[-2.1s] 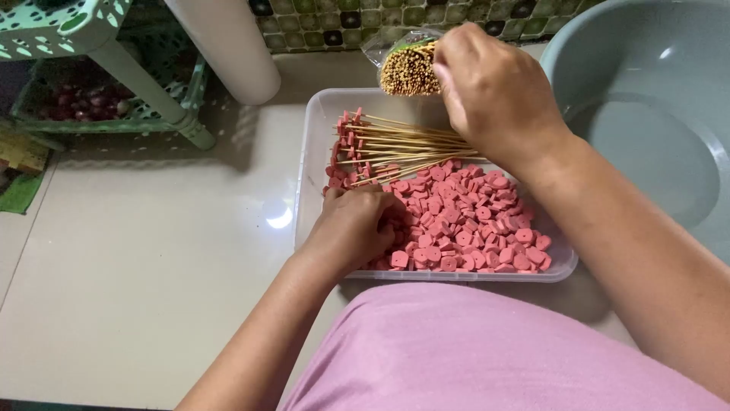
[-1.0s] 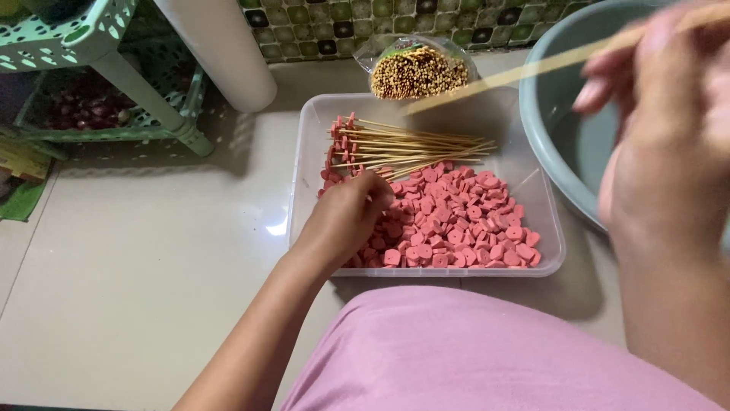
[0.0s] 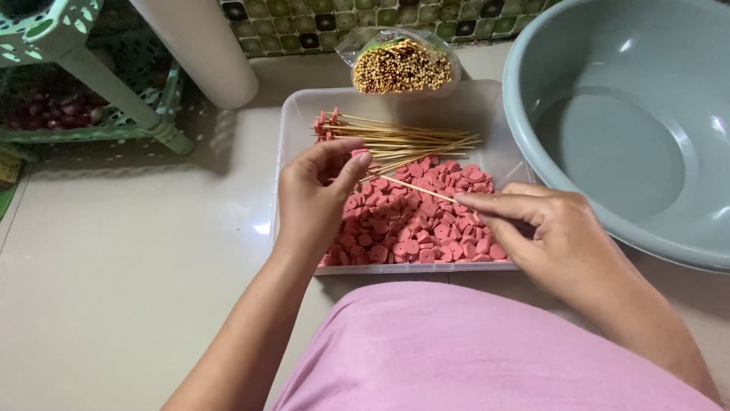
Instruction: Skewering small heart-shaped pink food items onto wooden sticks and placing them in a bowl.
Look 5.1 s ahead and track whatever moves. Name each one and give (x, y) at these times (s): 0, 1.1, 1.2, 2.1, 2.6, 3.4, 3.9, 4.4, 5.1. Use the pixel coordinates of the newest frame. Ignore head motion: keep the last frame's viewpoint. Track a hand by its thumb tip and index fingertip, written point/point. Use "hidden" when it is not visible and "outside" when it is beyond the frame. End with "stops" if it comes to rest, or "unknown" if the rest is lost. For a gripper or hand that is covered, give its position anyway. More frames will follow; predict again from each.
wooden skewer: (439, 196) (416, 182) (416, 183) (372, 113) (377, 125) hidden hidden hidden hidden
small pink food slice: (359, 154) (347, 155) (349, 156) (312, 113) (331, 116) (327, 119) (327, 119) hidden hidden
wooden skewer: hidden hidden hidden hidden hidden hidden hidden (512, 69) (470, 233)
small pink food slice: hidden hidden hidden hidden hidden hidden hidden (333, 161) (348, 157)
left hand: (367, 156)/(365, 145) (348, 164)/(346, 149) (351, 167)/(350, 151) (369, 227)/(363, 211) (375, 237)/(367, 227) (381, 214)/(355, 238) (374, 202)/(358, 222) (325, 156)/(345, 171) (390, 181)/(382, 185)
right hand: (490, 219)/(456, 196) (469, 210)/(438, 185) (467, 207)/(435, 184) (418, 134)/(410, 132) (401, 142)/(406, 141) (407, 83)/(407, 87) (397, 53)/(398, 56) (642, 27)/(594, 44) (519, 253)/(498, 231)

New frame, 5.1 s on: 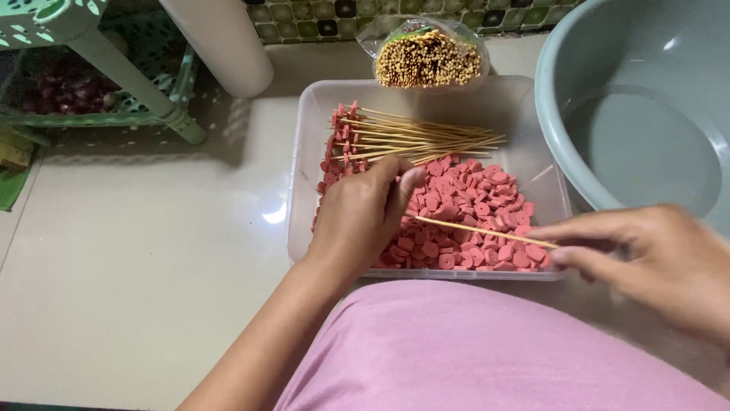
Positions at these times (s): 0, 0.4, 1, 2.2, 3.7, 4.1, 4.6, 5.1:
wooden skewer: (496, 234) (465, 196) (444, 184) (428, 171) (401, 167) hidden hidden hidden
small pink food slice: (373, 150) (383, 147) (369, 149) (368, 160) (355, 163) stops
left hand: (416, 177)/(407, 181) (377, 139)/(393, 161) (361, 142)/(378, 151) (380, 180)/(353, 134) (386, 223)/(377, 207) (390, 196)/(380, 201) (406, 205)/(389, 221) (418, 219)/(396, 230)
right hand: (550, 258)/(526, 233) (523, 233)/(492, 203) (500, 219)/(463, 192) (469, 176)/(460, 178) (410, 142)/(420, 143) (427, 72)/(434, 51) (438, 77)/(443, 77) (437, 80)/(441, 77)

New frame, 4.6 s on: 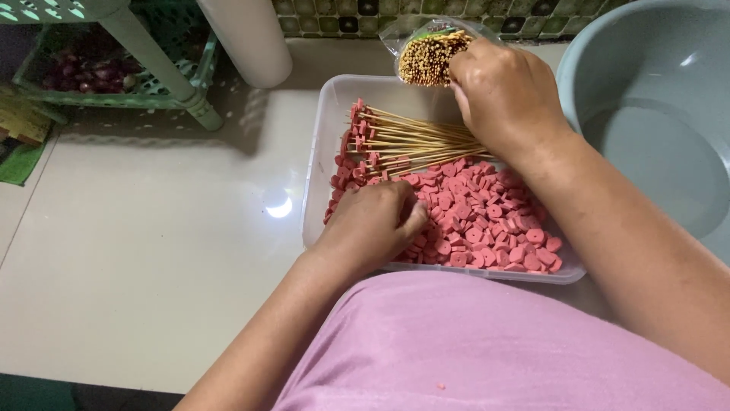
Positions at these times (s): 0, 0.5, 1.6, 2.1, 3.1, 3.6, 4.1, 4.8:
wooden skewer: hidden hidden (515, 84) (488, 59) (435, 110) (446, 128) (407, 100) (407, 112)
small pink food slice: hidden hidden (382, 137) (412, 141) (374, 55) (400, 98) (364, 72) (362, 96)
left hand: (422, 205)/(404, 220) (433, 219)/(410, 229) (380, 130)/(390, 147) (402, 134)/(414, 150) (383, 70)/(375, 46) (388, 162)/(373, 138) (406, 230)/(399, 210) (394, 226)/(390, 211)
right hand: (461, 81)/(466, 81) (459, 83)/(464, 81) outside (477, 103)/(457, 99) (461, 147)/(444, 110) (485, 148)/(471, 134) (442, 143)/(434, 137) (425, 138)/(431, 133)

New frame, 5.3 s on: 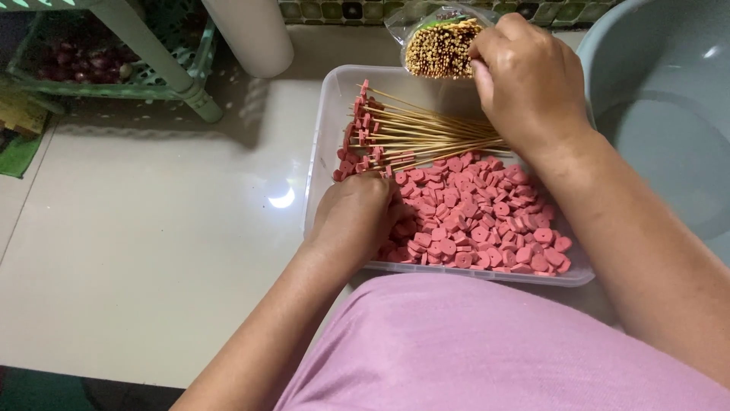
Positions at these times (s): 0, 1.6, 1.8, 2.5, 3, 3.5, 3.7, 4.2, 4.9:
wooden skewer: hidden (567, 63) (544, 139) (484, 213) (458, 198) (460, 190) (458, 187) (454, 183) (466, 191)
small pink food slice: hidden (399, 165) (386, 148) hidden hidden (389, 148) (386, 146) (381, 142) (386, 154)
left hand: (400, 208)/(379, 222) (410, 176)/(411, 158) (396, 150)/(399, 152) (411, 177)/(412, 178) (409, 164)/(407, 163) (398, 153)/(400, 153) (391, 147)/(396, 148) (387, 145)/(391, 140) (397, 164)/(394, 144)
right hand: (479, 64)/(480, 51) outside/(701, 19) (705, 91)/outside (524, 230)/(513, 216) (483, 211)/(473, 198) (490, 211)/(479, 198) (493, 208)/(478, 196) (497, 206)/(480, 193) (508, 213)/(484, 201)

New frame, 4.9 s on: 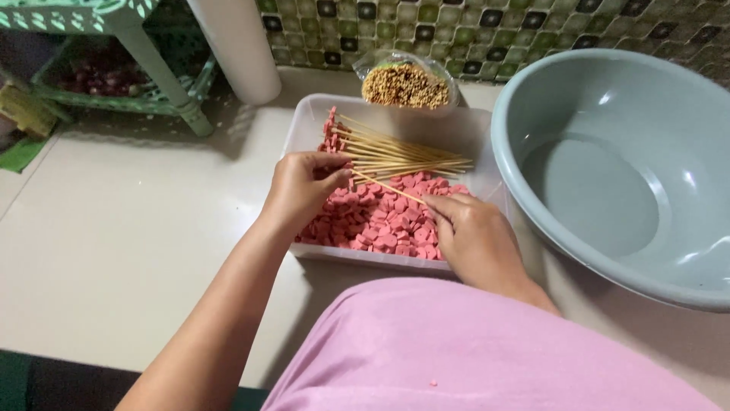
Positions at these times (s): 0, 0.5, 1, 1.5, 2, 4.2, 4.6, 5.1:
wooden skewer: (405, 194) (400, 173) (387, 115) (379, 133) hidden hidden hidden hidden
small pink food slice: (347, 168) (347, 157) (335, 94) (332, 111) stops
wooden skewer: hidden hidden hidden hidden hidden (422, 70) (456, 89) (461, 107)
left hand: (350, 171)/(350, 156) (348, 171)/(346, 139) (358, 212)/(357, 201) (351, 204)/(348, 198) (347, 208)/(335, 216) (349, 129)/(352, 132) (349, 129)/(351, 133) (351, 128)/(353, 123)
right hand: (438, 213)/(420, 204) (435, 188)/(413, 178) (428, 145)/(413, 141) (411, 163)/(410, 151) (422, 86)/(427, 70) outside (554, 34)/(559, 33) (534, 76)/(546, 78)

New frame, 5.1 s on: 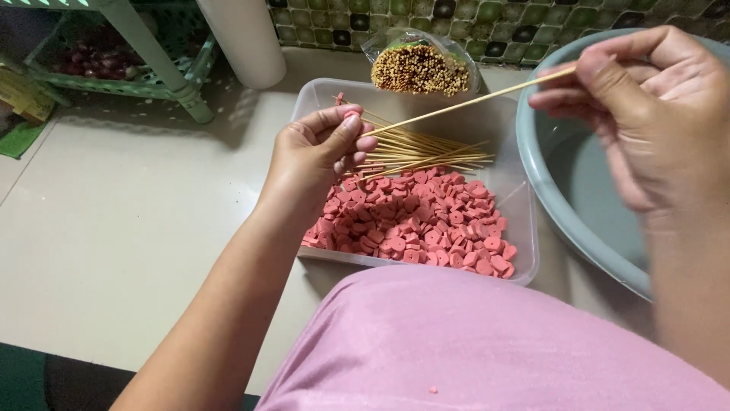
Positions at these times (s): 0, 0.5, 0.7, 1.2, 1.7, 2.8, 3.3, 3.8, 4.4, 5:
wooden skewer: (485, 98) (451, 148) (457, 122) (433, 80) (435, 84) (383, 111) (390, 120) stops
small pink food slice: (351, 115) (363, 107) (337, 95) (327, 41) (334, 44) (329, 93) (340, 103) stops
left hand: (356, 121)/(359, 115) (369, 117)/(371, 109) (342, 96)/(347, 86) (334, 50)/(331, 34) (342, 57)/(335, 28) (363, 227)/(361, 212) (345, 214)/(354, 205) (334, 210)/(347, 212) (344, 209)/(363, 192) (344, 204)/(362, 187)
right hand: (577, 62)/(592, 64) (515, 167)/(482, 160) (526, 148)/(495, 138) (510, 119)/(488, 96) (509, 119)/(485, 98) (422, 143)/(418, 142) (418, 150)/(426, 150) (413, 90)/(415, 98) (441, 85)/(432, 90) (430, 77)/(423, 96)

